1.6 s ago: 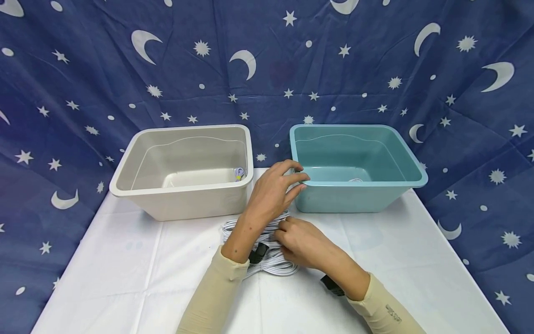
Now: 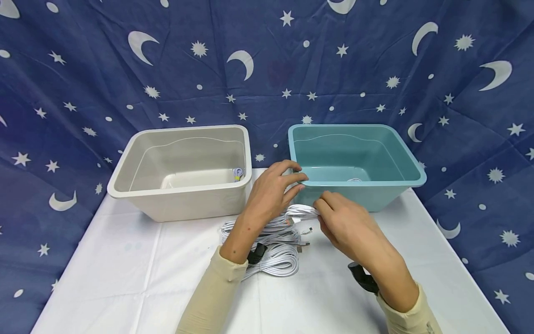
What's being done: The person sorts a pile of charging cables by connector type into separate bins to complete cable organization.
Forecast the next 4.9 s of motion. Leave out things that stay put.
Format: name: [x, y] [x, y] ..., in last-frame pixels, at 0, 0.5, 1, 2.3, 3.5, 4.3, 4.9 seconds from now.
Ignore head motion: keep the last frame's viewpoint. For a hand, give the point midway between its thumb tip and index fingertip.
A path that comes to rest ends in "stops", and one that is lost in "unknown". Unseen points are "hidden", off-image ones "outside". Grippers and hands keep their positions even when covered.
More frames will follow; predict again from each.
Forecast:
small white coiled cable: [305, 212] [320, 198] [337, 188] [338, 179] hidden hidden hidden
right hand: [319, 216] [335, 199] [356, 189] [352, 171] [320, 196] [289, 226] [274, 255]

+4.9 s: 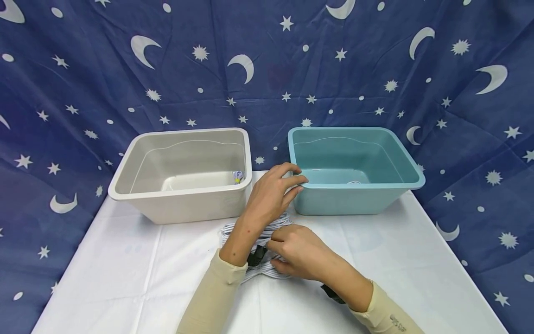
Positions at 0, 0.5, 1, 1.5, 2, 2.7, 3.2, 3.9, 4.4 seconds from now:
long white coiled cable: [267, 268] [266, 269] [263, 270] [262, 272] [263, 274] [262, 277] [268, 274] [286, 265] [299, 255]
right hand: [274, 256] [274, 267] [269, 272] [269, 272] [270, 274] [274, 272] [282, 269] [300, 257] [315, 247]

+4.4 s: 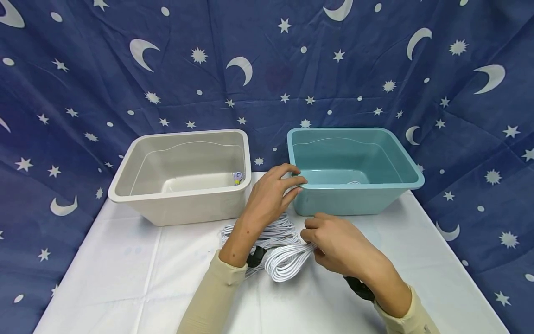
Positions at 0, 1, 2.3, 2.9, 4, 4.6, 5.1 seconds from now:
long white coiled cable: [298, 256] [323, 209] [338, 181] [322, 178] stops
right hand: [314, 247] [339, 206] [357, 173] [340, 184] [286, 223] [274, 244] [270, 258]

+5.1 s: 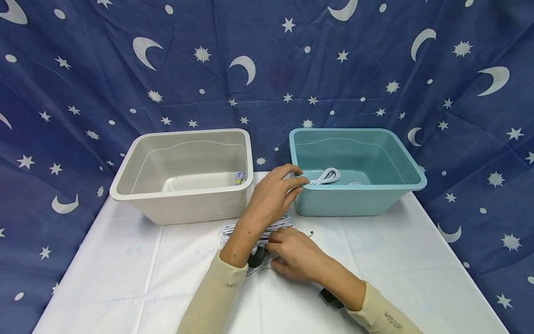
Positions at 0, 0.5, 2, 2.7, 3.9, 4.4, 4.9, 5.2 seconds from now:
long white coiled cable: [267, 263] [265, 267] [265, 276] [278, 273] [307, 240] [319, 219] [330, 197] [339, 186]
right hand: [272, 258] [269, 269] [279, 270] [292, 263] [318, 232] [331, 212] [342, 189] [351, 179]

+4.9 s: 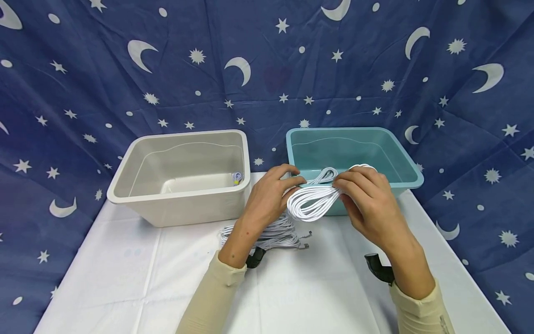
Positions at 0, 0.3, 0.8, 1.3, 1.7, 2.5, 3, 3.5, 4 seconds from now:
long white coiled cable: [325, 197] [335, 185] [340, 178] [349, 183] hidden hidden hidden hidden hidden
long white coiled cable: [272, 242] [272, 242] [272, 242] [272, 242] [272, 242] [272, 242] [272, 242] [272, 242] [260, 242]
right hand: [337, 188] [346, 178] [351, 174] [351, 176] [338, 183] [298, 210] [275, 229] [267, 242] [262, 248]

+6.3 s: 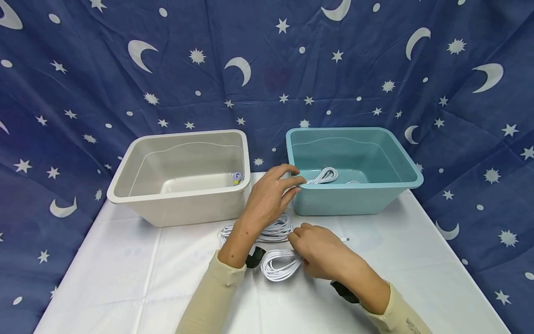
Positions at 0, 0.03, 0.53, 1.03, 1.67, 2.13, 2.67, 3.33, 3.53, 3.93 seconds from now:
long white coiled cable: [291, 261] [292, 260] [309, 244] [322, 224] [336, 194] [342, 181] [334, 182] hidden hidden hidden
right hand: [302, 252] [303, 251] [319, 239] [335, 221] [351, 192] [354, 178] [355, 174] [322, 194] [310, 204] [295, 216]

